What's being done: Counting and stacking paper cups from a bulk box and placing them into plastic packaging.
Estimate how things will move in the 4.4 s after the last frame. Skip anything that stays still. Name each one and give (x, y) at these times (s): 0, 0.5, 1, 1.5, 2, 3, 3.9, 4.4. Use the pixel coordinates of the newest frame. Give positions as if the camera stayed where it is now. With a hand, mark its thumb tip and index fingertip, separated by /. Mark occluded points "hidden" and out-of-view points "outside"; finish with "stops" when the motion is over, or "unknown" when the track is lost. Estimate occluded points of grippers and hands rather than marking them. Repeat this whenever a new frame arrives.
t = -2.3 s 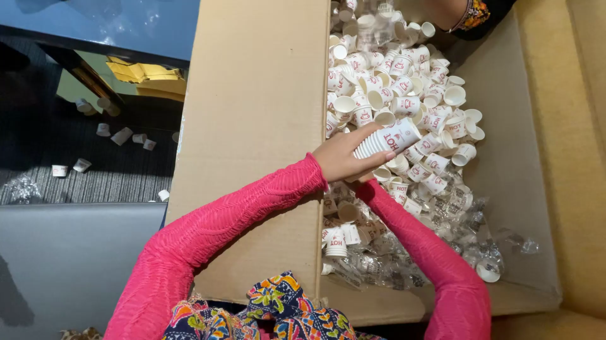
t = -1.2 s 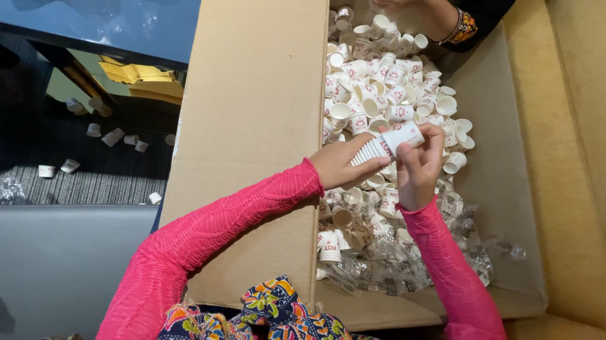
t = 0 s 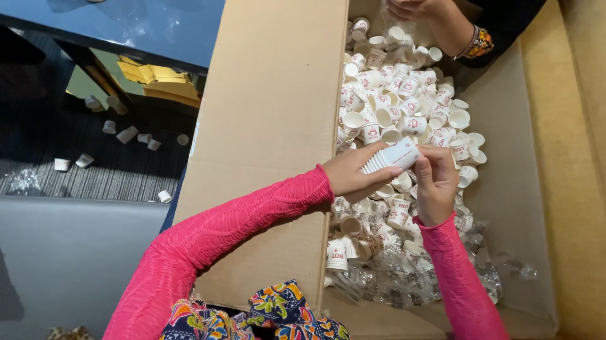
tall stack of white paper cups: (388, 159) (384, 153) (380, 151) (372, 148) (376, 151) (382, 157) (378, 157) (395, 165)
white paper cup: (402, 153) (401, 139) (397, 135) (386, 127) (392, 130) (399, 141) (396, 142) (411, 160)
left hand: (397, 173)/(392, 150) (393, 158)/(391, 143) (390, 155)/(389, 137) (381, 145)/(381, 129) (385, 147)/(386, 131) (390, 158)/(393, 141) (388, 159)/(388, 146) (401, 180)/(400, 157)
right hand: (421, 161)/(417, 155) (402, 161)/(394, 151) (427, 147)/(447, 125) (411, 152)/(415, 135) (330, 189)/(331, 174) (338, 170)/(340, 155) (365, 154)/(354, 146) (438, 163)/(447, 162)

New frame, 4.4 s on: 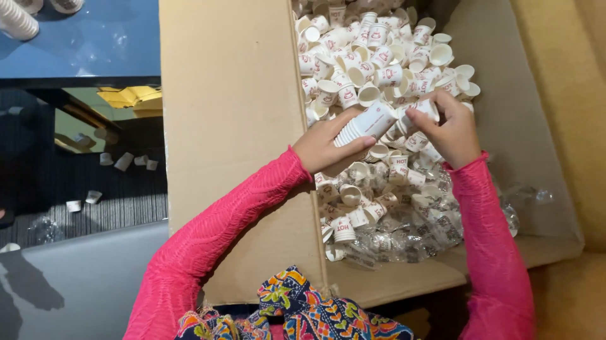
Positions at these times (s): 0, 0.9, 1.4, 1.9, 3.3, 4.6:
tall stack of white paper cups: (363, 128) (373, 134) (376, 137) (378, 142) (378, 131) (377, 135)
white paper cup: (419, 115) (390, 126) (393, 129) (394, 134) hidden hidden
white paper cup: hidden hidden hidden (436, 116) (397, 123) (396, 127)
left hand: (370, 143)/(367, 118) (376, 154)/(374, 120) (377, 157)/(373, 121) (379, 161)/(372, 133) (378, 150)/(376, 117) (378, 153)/(374, 122)
right hand: (411, 113)/(420, 110) (407, 115)/(390, 113) (345, 175)/(342, 151) (433, 127)/(429, 101) (368, 161)/(364, 159) (402, 147)/(400, 104)

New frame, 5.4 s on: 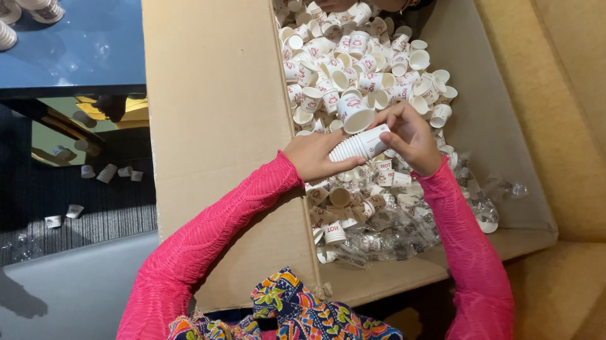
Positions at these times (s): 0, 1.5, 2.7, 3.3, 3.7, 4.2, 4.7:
tall stack of white paper cups: (360, 145) (353, 133) (54, 46) stops
clear plastic sleeve: hidden hidden hidden hidden (384, 98) (149, 112) (116, 78)
left hand: (360, 164)/(350, 138) (360, 143)/(355, 124) (101, 116)/(74, 100) (115, 146)/(118, 132) (107, 164)/(104, 150) (120, 109)/(153, 106) (75, 107)/(87, 106)
right hand: (384, 132)/(390, 127) (388, 135)/(358, 113) (370, 186)/(366, 177) (370, 178)/(370, 169) (421, 122)/(421, 119) (156, 107)/(157, 107) (100, 108)/(115, 126)

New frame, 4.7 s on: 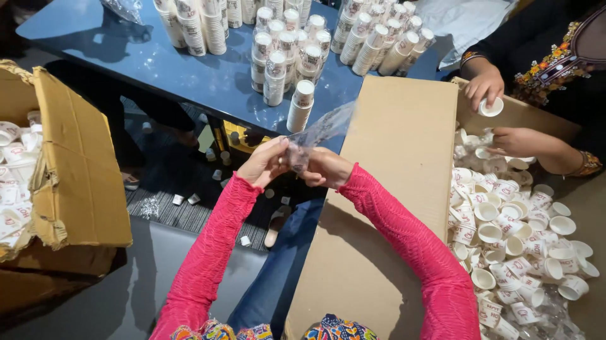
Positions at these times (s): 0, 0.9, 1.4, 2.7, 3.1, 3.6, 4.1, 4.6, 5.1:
tall stack of white paper cups: (300, 106) (300, 106) (300, 106) (300, 106) (300, 106) (300, 106) (292, 116) (286, 168) (324, 126)
clear plastic sleeve: (317, 135) (293, 171) (311, 170) (292, 144) (287, 120) (357, 100) (287, 107) (286, 171) (323, 123)
left hand: (284, 142)/(289, 144) (288, 141)/(281, 137) (285, 162)/(289, 153) (225, 122)/(233, 128) (287, 141)/(286, 125) (290, 94)/(291, 95) (284, 124)/(282, 122) (279, 108)/(280, 111) (269, 95)/(275, 95)
right hand: (299, 149)/(298, 163) (304, 152)/(310, 150) (314, 150)/(320, 145) (346, 138)/(349, 131) (332, 134)/(328, 136) (334, 103)/(331, 100) (309, 122)/(308, 128) (304, 118)/(304, 122) (351, 89)/(357, 92)

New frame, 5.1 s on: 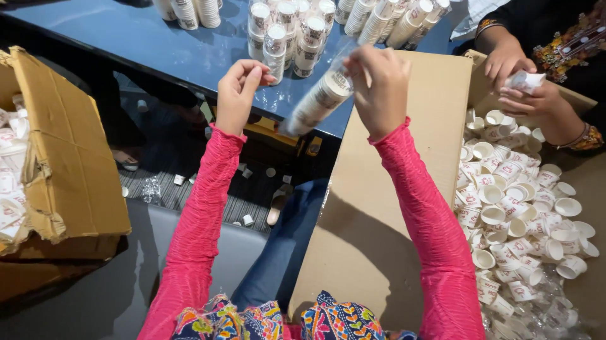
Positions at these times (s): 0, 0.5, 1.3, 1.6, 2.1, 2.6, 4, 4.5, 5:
tall stack of white paper cups: (317, 102) (306, 118) (311, 87) (307, 88) (311, 87) (285, 83) (296, 90) stops
clear plastic sleeve: (317, 100) (305, 114) (311, 85) (307, 86) (311, 85) (285, 81) (296, 90) stops
short stack of white paper cups: hidden hidden hidden hidden hidden hidden hidden (481, 224) (475, 239)
left hand: (259, 70)/(266, 71) (314, 99)/(322, 86) (316, 96)/(312, 75) (307, 93)/(305, 63) (309, 97)/(314, 72) (305, 102)/(278, 79) (492, 211)/(487, 173) (486, 243)/(492, 212) (465, 256)/(465, 230)
right hand: (347, 61)/(353, 65) (317, 80)/(324, 76) (315, 102)/(314, 93) (313, 96)/(311, 78) (314, 93)/(313, 82) (303, 106)/(301, 107) (446, 241)/(437, 226) (479, 237)/(469, 235) (456, 278)/(463, 274)

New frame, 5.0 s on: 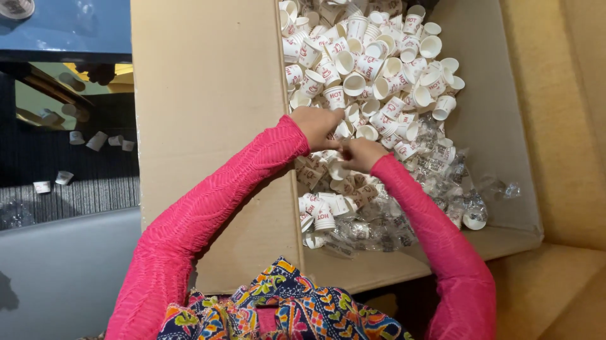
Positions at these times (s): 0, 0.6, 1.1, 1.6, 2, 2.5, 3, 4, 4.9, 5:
short stack of white paper cups: (341, 127) (351, 129) (351, 101) (351, 98) (351, 105) (349, 112) (350, 109) (354, 116) (355, 108) (354, 114)
white paper cup: hidden (364, 113) (353, 99) (354, 95) (354, 103) hidden hidden hidden hidden hidden
white paper cup: hidden hidden hidden hidden hidden hidden hidden (379, 104) (362, 106) (358, 113)
left hand: (337, 146)/(331, 121) (355, 150)/(343, 112) (351, 119)/(350, 95) (349, 116)/(348, 91) (346, 119)/(347, 96) (344, 128)/(346, 105) (346, 123)/(344, 101) (349, 134)/(342, 112) (356, 125)/(356, 89) (356, 129)/(361, 97)
right hand: (345, 166)/(349, 160) (367, 132)/(381, 132) (378, 119)/(381, 127) (346, 177)/(354, 161) (360, 156)/(359, 139) (375, 117)/(367, 108) (343, 155)/(349, 128) (389, 107)/(384, 90) (374, 108)/(375, 110) (371, 113)/(369, 116)

